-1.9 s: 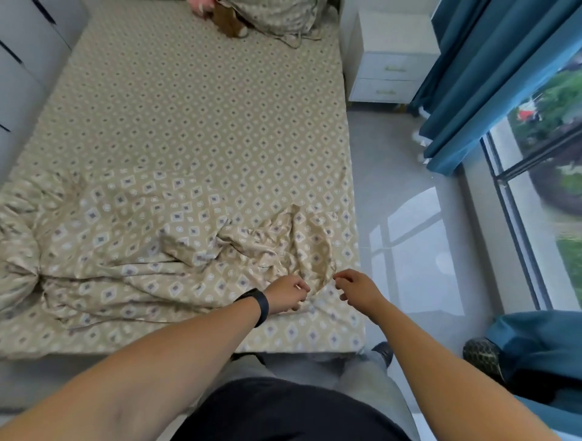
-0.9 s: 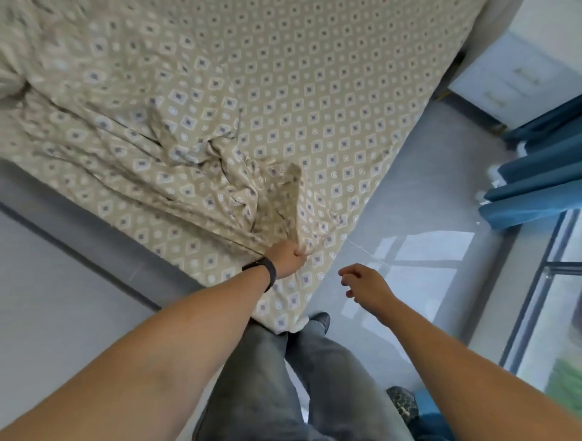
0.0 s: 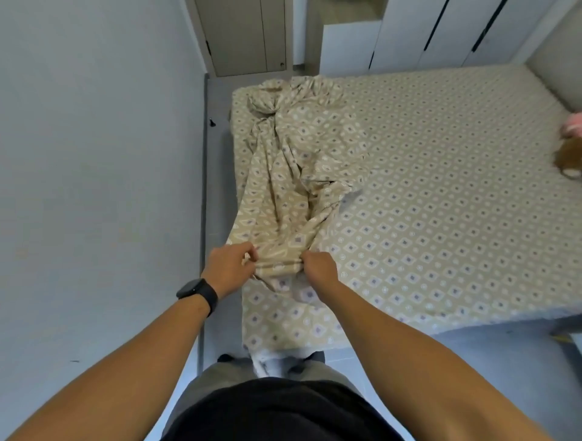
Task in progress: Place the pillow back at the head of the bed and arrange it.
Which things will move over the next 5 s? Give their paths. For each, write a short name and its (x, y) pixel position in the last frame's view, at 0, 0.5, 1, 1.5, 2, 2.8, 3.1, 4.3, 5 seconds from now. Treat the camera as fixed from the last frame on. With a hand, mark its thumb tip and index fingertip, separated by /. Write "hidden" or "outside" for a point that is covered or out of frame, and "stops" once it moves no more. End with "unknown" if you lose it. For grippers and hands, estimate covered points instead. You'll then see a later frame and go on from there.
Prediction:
beige patterned duvet cover: (296, 173) (262, 199) (249, 239) (254, 234) (265, 217) (266, 227) (249, 239) (256, 289) (370, 267)
left hand: (252, 266)/(257, 264) (247, 340)/(248, 342) (176, 373)/(174, 383) (235, 353)/(231, 362) (181, 333)/(193, 333) (203, 329)/(208, 346) (204, 343)/(208, 334) (288, 419)/(291, 353) (303, 391)/(316, 379)
right hand: (306, 255)/(304, 263) (263, 321)/(263, 339) (269, 309)/(272, 319) (260, 331)/(257, 347) (292, 277)/(293, 288) (283, 276)/(275, 285) (283, 274)/(294, 302) (312, 353)/(338, 385) (388, 296)/(397, 313)

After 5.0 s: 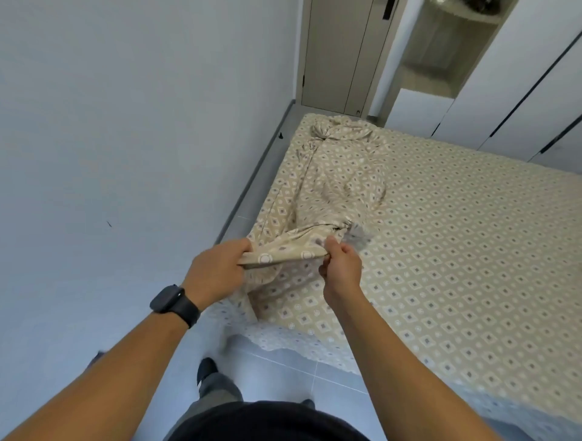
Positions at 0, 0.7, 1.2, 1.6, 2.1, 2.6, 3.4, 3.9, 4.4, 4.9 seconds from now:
beige patterned duvet cover: (318, 205) (315, 186) (299, 153) (311, 162) (385, 151) (435, 163) (496, 158) (431, 174) (461, 205) (433, 214)
left hand: (238, 263)/(250, 258) (295, 240)/(293, 246) (329, 213)/(333, 177) (333, 182)/(332, 195) (369, 162)/(371, 158) (480, 195)/(481, 177) (559, 190)/(543, 195) (507, 193)/(492, 193) (475, 192)/(471, 188) (513, 256)/(508, 261)
right hand: (327, 239)/(327, 251) (323, 239)/(312, 248) (345, 162)/(342, 184) (330, 210)/(336, 199) (465, 147)/(457, 148) (488, 169)/(487, 168) (505, 223)/(497, 219) (487, 218)/(476, 212) outside (521, 267)/(518, 250)

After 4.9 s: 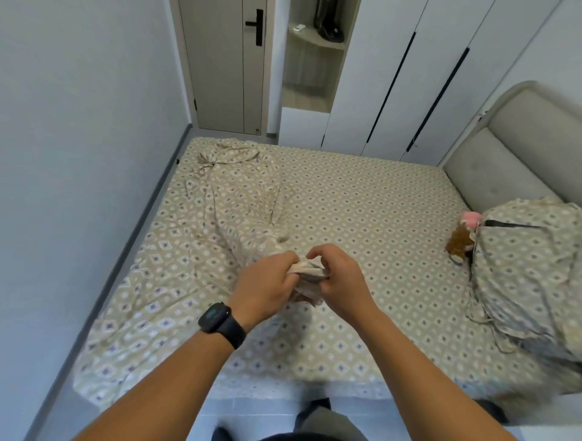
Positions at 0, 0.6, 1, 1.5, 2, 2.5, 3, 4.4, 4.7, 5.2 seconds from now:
beige patterned duvet cover: (223, 241) (223, 227) (238, 218) (278, 223) (284, 240) (323, 233) (318, 241) (301, 260) (303, 255) (332, 237)
left hand: (295, 269)/(293, 275) (367, 233)/(371, 241) (389, 227)/(394, 234) (445, 203)/(450, 210) (448, 256)/(449, 263) (538, 231)/(538, 245) (492, 197)/(487, 205) (571, 272)/(572, 273) (555, 258)/(550, 268) (503, 234)/(513, 232)
right hand: (316, 275)/(309, 260) (347, 283)/(338, 254) (372, 248)/(367, 253) (563, 143)/(564, 151) (525, 238)/(511, 231) outside (543, 202)/(534, 205) (489, 261)/(492, 269) (534, 217)/(531, 226) outside

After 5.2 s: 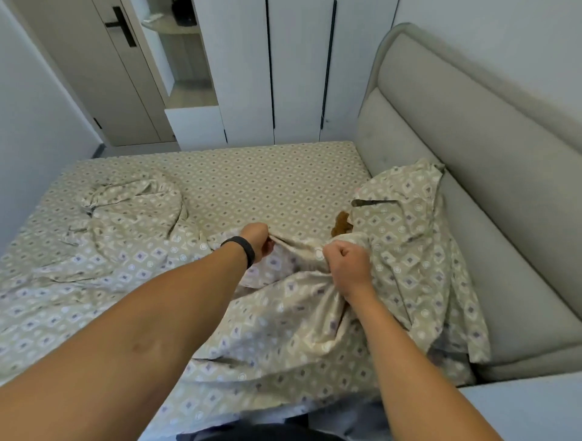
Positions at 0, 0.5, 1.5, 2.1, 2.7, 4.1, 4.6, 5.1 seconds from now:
beige patterned duvet cover: (173, 255) (176, 274) (219, 226) (168, 289) stops
left hand: (262, 237)/(265, 234) (322, 262)/(327, 268) (319, 198)/(320, 201) (192, 375)/(199, 368) outside outside outside outside
right hand: (328, 249)/(336, 265) (315, 246)/(303, 266) (371, 291)/(363, 297) (228, 324)/(233, 334) outside outside outside outside

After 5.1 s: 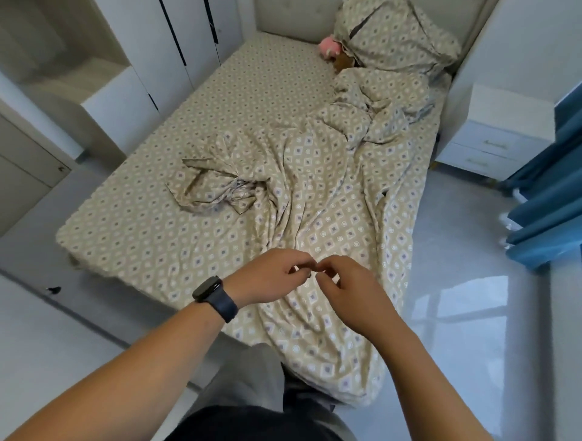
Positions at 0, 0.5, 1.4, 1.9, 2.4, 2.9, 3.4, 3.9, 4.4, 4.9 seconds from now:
beige patterned duvet cover: (327, 195) (327, 195) (327, 195) (327, 195) (327, 195) (327, 195) (327, 195) (327, 195) (251, 144) (242, 137)
left hand: (308, 270)/(321, 272) (200, 205)/(214, 209) (43, 159)/(59, 161) outside/(3, 121) outside outside (92, 121)/(110, 122) (198, 167)/(216, 161) (89, 74)/(86, 72) (40, 31)/(46, 40)
right hand: (320, 272)/(314, 268) (226, 216)/(225, 213) (76, 149)/(80, 149) outside/(6, 133) (6, 96)/(12, 96) outside (78, 130)/(85, 127) (147, 157)/(152, 157) (118, 122)/(123, 126) (80, 97)/(90, 101)

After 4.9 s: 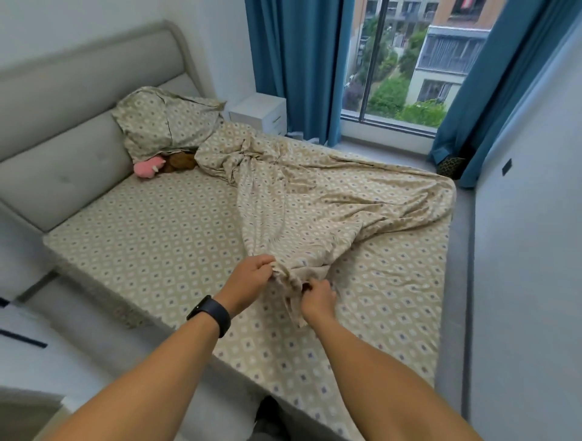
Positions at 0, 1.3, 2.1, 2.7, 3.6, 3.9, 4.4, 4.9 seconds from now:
beige patterned duvet cover: (309, 195) (327, 223) (348, 250) (350, 263) (337, 257) (329, 240) (314, 219) (307, 207)
left hand: (268, 267)/(266, 279) (336, 350)/(363, 331) (314, 381)/(296, 361) (315, 405)/(295, 384) (332, 410)/(312, 372) (309, 352)/(318, 344) (292, 280)/(291, 279) (325, 299)/(326, 294)
right hand: (312, 287)/(305, 289) (331, 362)/(321, 361) outside outside (374, 437)/(362, 439) (373, 394)/(369, 404) (446, 357)/(440, 357) (363, 312)/(368, 326)

